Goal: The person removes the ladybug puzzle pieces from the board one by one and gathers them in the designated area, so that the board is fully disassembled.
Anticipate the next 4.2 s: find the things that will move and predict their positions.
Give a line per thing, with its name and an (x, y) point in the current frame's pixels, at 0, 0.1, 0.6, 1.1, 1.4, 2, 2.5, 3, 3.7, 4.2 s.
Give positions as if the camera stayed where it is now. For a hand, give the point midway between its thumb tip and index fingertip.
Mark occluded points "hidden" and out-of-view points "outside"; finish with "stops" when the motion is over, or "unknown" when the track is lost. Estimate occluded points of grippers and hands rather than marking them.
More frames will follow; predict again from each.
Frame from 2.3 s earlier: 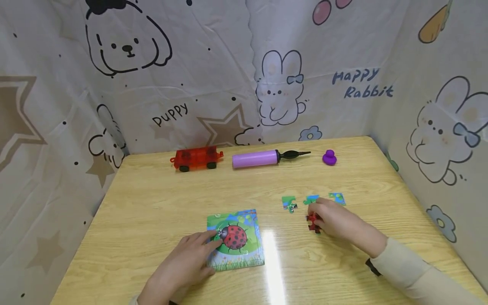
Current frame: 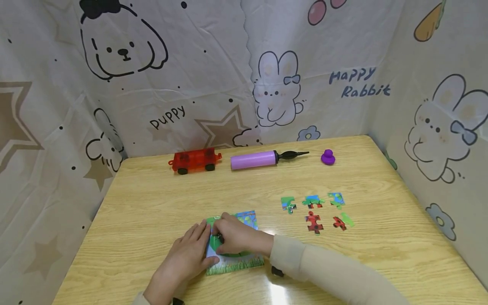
green ladybug-head puzzle piece: (216, 240) (216, 240) (216, 240) (218, 239) (223, 232) (267, 229) (288, 234) (289, 234) stops
right hand: (216, 243) (217, 243) (217, 240) (222, 241) (228, 229) (265, 224) (286, 228) (289, 229) (269, 232) (247, 247)

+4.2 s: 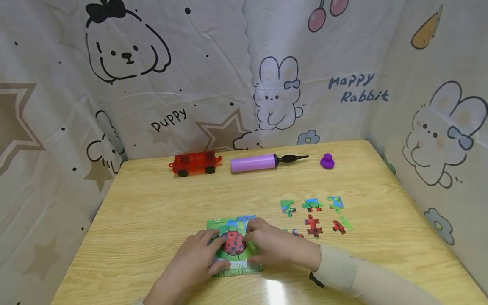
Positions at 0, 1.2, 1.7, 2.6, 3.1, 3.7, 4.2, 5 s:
light green corner puzzle piece: (249, 260) (246, 260) (247, 258) (309, 247) (356, 264) stops
left hand: (228, 248) (239, 277) (239, 277) (241, 278) (240, 277) (239, 277) (240, 279) (228, 254)
right hand: (246, 250) (247, 254) (246, 257) (301, 247) (348, 257) (347, 257) (346, 257) (279, 246)

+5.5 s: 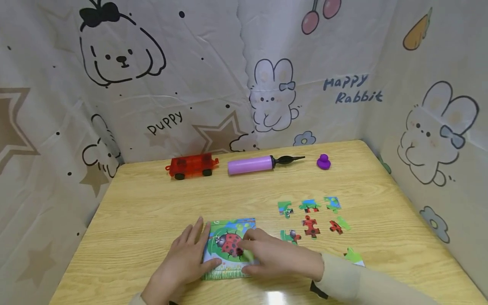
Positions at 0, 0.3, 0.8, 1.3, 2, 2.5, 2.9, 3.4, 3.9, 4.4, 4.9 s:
green and white edge puzzle piece: (232, 266) (232, 266) (232, 264) (233, 263) (259, 251) (303, 249) (309, 247) (314, 251) (316, 254) stops
right hand: (240, 256) (233, 262) (236, 262) (235, 261) (261, 245) (301, 244) (306, 243) (311, 247) (317, 250) (295, 240) (251, 226)

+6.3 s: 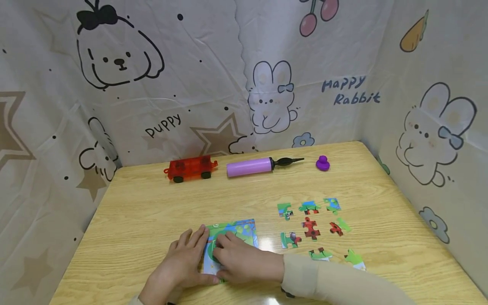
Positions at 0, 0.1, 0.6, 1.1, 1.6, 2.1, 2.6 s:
pale blue and green corner puzzle piece: (213, 268) (213, 268) (214, 267) (216, 265) (239, 255) (278, 262) (286, 265)
right hand: (218, 266) (217, 267) (218, 267) (218, 265) (236, 250) (272, 257) (279, 262)

